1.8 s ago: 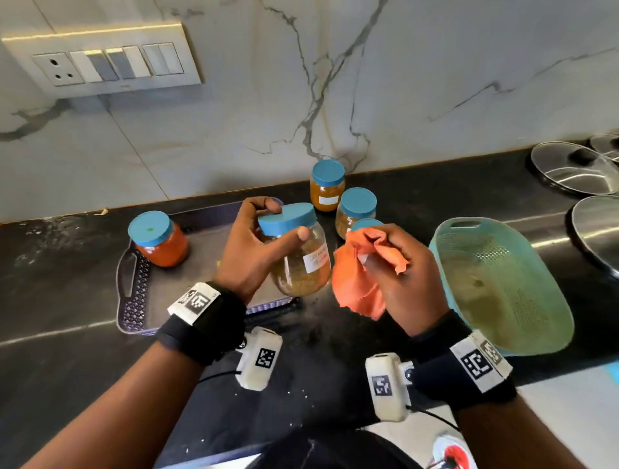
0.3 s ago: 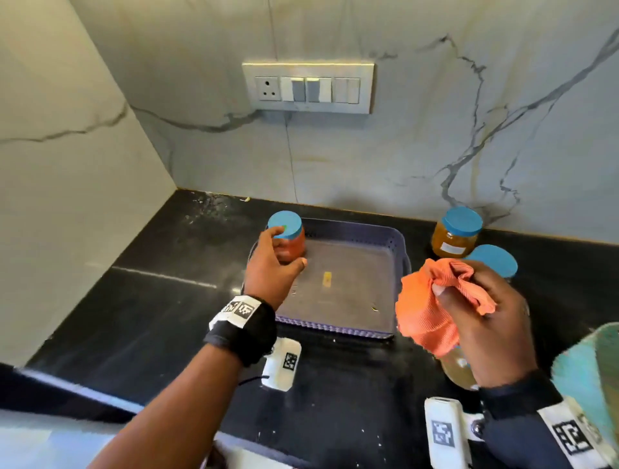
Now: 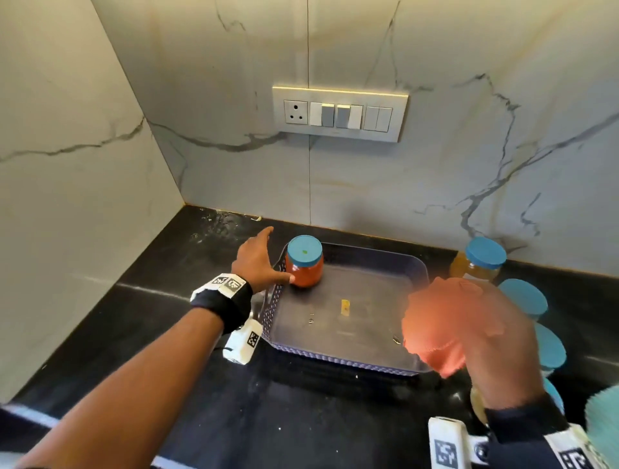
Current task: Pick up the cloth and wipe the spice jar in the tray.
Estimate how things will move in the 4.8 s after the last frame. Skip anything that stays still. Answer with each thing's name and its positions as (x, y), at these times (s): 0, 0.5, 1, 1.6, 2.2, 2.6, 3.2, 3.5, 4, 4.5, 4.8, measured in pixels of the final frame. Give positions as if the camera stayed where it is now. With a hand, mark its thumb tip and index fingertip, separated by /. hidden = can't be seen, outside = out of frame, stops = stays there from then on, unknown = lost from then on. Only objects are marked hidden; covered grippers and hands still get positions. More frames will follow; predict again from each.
orange cloth: (445, 324) (404, 307) (397, 309) (411, 312) (516, 334) (546, 321) (470, 329) (470, 351) (435, 312) (413, 298) (422, 343)
blue-lidded jar of red chilli powder: (305, 261) (306, 261) (307, 261) (332, 238) (431, 272) (438, 311) (446, 353) (426, 335) (391, 318) (376, 312) (365, 301)
left hand: (295, 281)/(269, 229) (307, 277)/(299, 230) (313, 272)/(302, 238) (337, 260)/(328, 212) (455, 324)/(428, 240) (466, 360)/(435, 272) (478, 392)/(450, 306) (457, 382)/(427, 294) (416, 366)/(400, 277) (399, 355)/(385, 265) (388, 350)/(373, 261)
right hand: (443, 306)/(451, 285) (407, 294)/(412, 269) (399, 299)/(398, 276) (405, 295)/(416, 274) (506, 324)/(523, 311) (542, 308)/(561, 285) (467, 331)/(465, 303) (463, 360)/(460, 326) (429, 318)/(428, 284) (408, 304)/(409, 269) (410, 351)/(404, 313)

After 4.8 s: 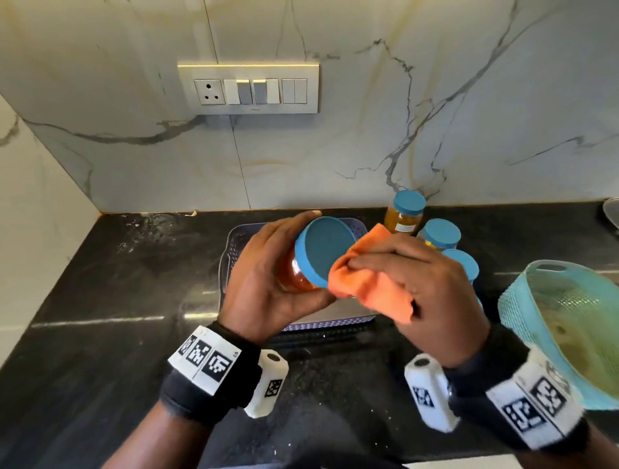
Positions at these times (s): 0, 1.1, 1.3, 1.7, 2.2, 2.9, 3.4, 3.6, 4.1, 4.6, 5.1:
orange cloth: (371, 278) (419, 243) (400, 244) (367, 276) (380, 260) (371, 289) (395, 254) (368, 248) (362, 233) (330, 294) (393, 260)
blue-lidded jar of red chilli powder: (317, 255) (336, 250) (337, 255) (329, 245) (337, 241) (323, 237) (328, 246) (329, 245) (319, 239) (305, 242) (337, 223)
left hand: (346, 292)/(317, 218) (342, 237)/(324, 212) (315, 226)/(326, 216) (341, 226)/(314, 211) (337, 221)/(326, 201) (311, 211)/(308, 200) (325, 226)/(315, 210) (319, 212)/(325, 217) (307, 214)/(310, 212) (292, 211)/(300, 215) (346, 202)/(335, 197)
right hand: (363, 288)/(353, 257) (413, 231)/(405, 215) (384, 234)/(383, 215) (360, 279)/(354, 245) (364, 266)/(367, 232) (349, 302)/(354, 266) (370, 261)/(380, 230) (349, 257)/(352, 228) (342, 233)/(348, 205) (316, 309)/(315, 269) (374, 259)/(378, 239)

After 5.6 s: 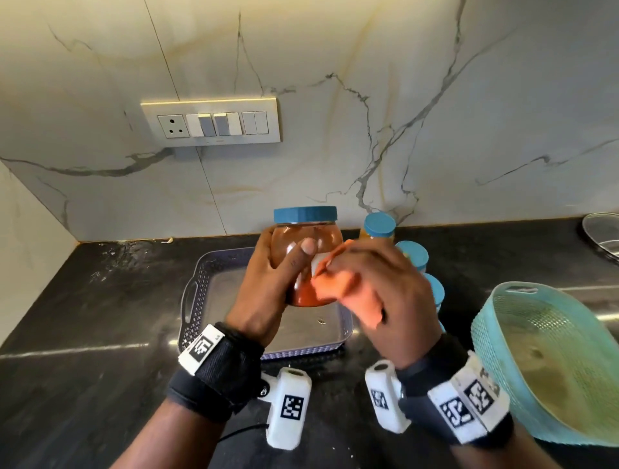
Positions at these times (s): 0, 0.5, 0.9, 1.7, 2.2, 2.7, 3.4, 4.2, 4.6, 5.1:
orange cloth: (347, 287) (372, 289) (390, 277) (406, 264) (407, 267) (400, 309) (403, 282) (385, 295) (404, 266) (377, 308)
blue-lidded jar of red chilli powder: (307, 256) (319, 249) (346, 278) (338, 248) (349, 257) (342, 249) (334, 248) (324, 248) (334, 261) (324, 264)
left hand: (309, 243)/(301, 230) (318, 225)/(319, 225) (370, 249)/(348, 237) (348, 208)/(346, 217) (373, 239)/(352, 227) (369, 219)/(344, 217) (353, 220)/(341, 219) (330, 220)/(337, 225) (350, 255)/(337, 232) (330, 227)/(326, 234)
right hand: (332, 292)/(331, 263) (353, 296)/(356, 267) (377, 274)/(375, 250) (397, 260)/(388, 245) (392, 265)/(390, 242) (382, 306)/(382, 288) (385, 280)/(385, 262) (369, 297)/(369, 270) (387, 261)/(384, 244) (359, 314)/(357, 283)

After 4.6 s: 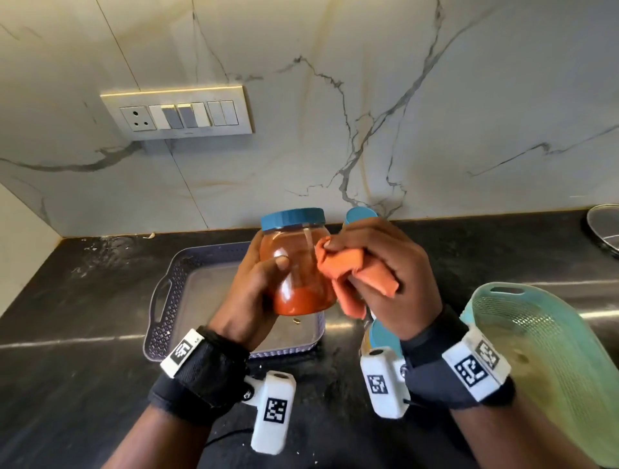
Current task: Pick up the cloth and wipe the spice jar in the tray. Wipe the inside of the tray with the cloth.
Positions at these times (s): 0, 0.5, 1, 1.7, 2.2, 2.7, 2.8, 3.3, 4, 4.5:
orange cloth: (353, 274) (321, 318) (331, 300) (340, 292) (386, 279) (462, 339) (489, 346) (490, 347) (378, 306) (216, 267)
blue-lidded jar of red chilli powder: (298, 262) (288, 266) (283, 259) (290, 252) (315, 271) (338, 324) (338, 349) (355, 388) (347, 389) (347, 389)
left hand: (295, 261)/(294, 233) (272, 230)/(285, 235) (278, 241)/(299, 235) (294, 247)/(274, 215) (316, 267)/(290, 225) (346, 354)/(316, 275) (348, 389)/(330, 291) (353, 430)/(361, 350) (251, 341)/(247, 348) (149, 286)/(143, 276)
right hand: (335, 268)/(332, 249) (304, 324)/(300, 292) (317, 296)/(317, 266) (330, 280)/(326, 257) (371, 268)/(370, 258) (455, 321)/(462, 309) (479, 316)/(488, 314) (485, 327)/(489, 311) (377, 290)/(379, 277) (221, 257)/(212, 240)

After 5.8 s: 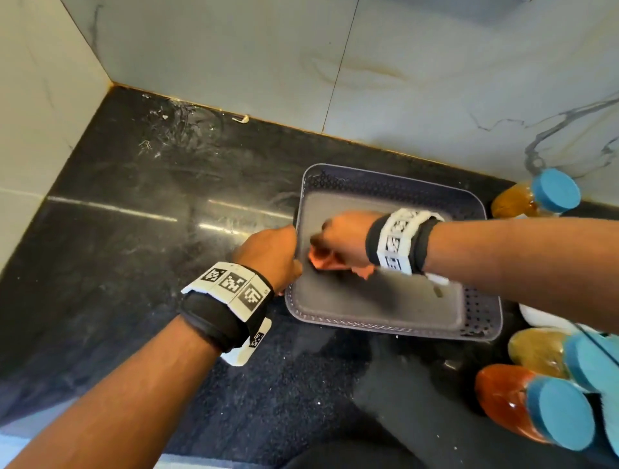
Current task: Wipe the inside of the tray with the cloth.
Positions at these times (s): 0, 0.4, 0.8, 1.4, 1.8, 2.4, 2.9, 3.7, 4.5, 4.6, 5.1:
orange cloth: (335, 261) (329, 289) (325, 216) (322, 281) (351, 227) (318, 270) (310, 309) (383, 341) (303, 274) (296, 264) (417, 247)
purple perforated plastic tray: (395, 253) (393, 259) (393, 265) (396, 268) (395, 271) (400, 276) (397, 279) (391, 278) (383, 290) stops
left hand: (296, 259)/(289, 246) (299, 256)/(290, 243) (296, 257)/(290, 245) (295, 256)/(292, 241) (297, 257)/(293, 241) (297, 257)/(294, 243) (297, 261)/(291, 245) (300, 260)/(291, 241) (300, 250)/(283, 254) (300, 228)/(284, 192) (284, 230)/(293, 209)
right hand: (334, 256)/(335, 251) (334, 274)/(318, 273) (333, 209)/(325, 212) (324, 279)/(325, 284) (358, 221)/(359, 227) (330, 268)/(328, 269) (323, 295)/(328, 300) (381, 332)/(374, 330) (317, 269)/(316, 278) (309, 271)/(311, 279) (419, 242)/(419, 243)

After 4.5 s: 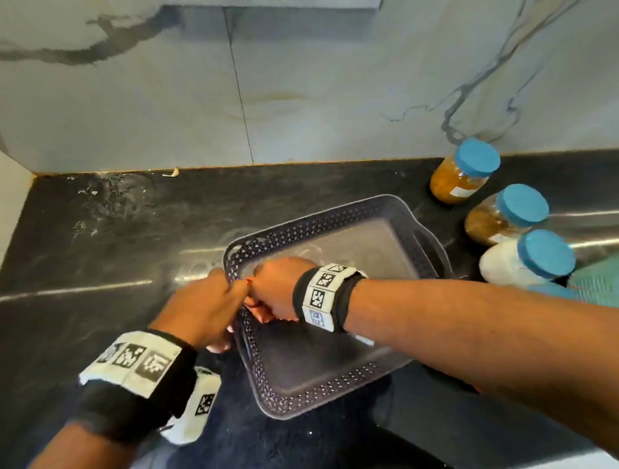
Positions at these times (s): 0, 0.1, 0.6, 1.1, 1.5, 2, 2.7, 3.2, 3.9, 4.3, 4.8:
orange cloth: (258, 309) (249, 302) (365, 247) (326, 258) (279, 302) (361, 270) (393, 259) (405, 288) (349, 260) (318, 245) (322, 357)
purple perforated plastic tray: (339, 302) (339, 303) (343, 301) (339, 300) (342, 302) (339, 300) (341, 298) (342, 305) (281, 298) (303, 319) (304, 316)
left hand: (246, 288)/(232, 296) (243, 266)/(221, 235) (231, 271)/(235, 248) (231, 271)/(229, 253) (236, 267)/(229, 257) (232, 267)/(228, 257) (240, 274)/(228, 253) (281, 228)/(278, 223) (191, 277)/(190, 270) (231, 334)/(202, 303) (209, 336)/(213, 313)
right hand: (271, 300)/(273, 309) (264, 304)/(268, 312) (365, 243)/(366, 243) (325, 253)/(330, 267) (279, 287)/(278, 288) (357, 261)/(361, 261) (388, 248)/(394, 251) (394, 269)/(398, 264) (346, 248)/(347, 249) (323, 243)/(323, 233) (302, 344)/(306, 336)

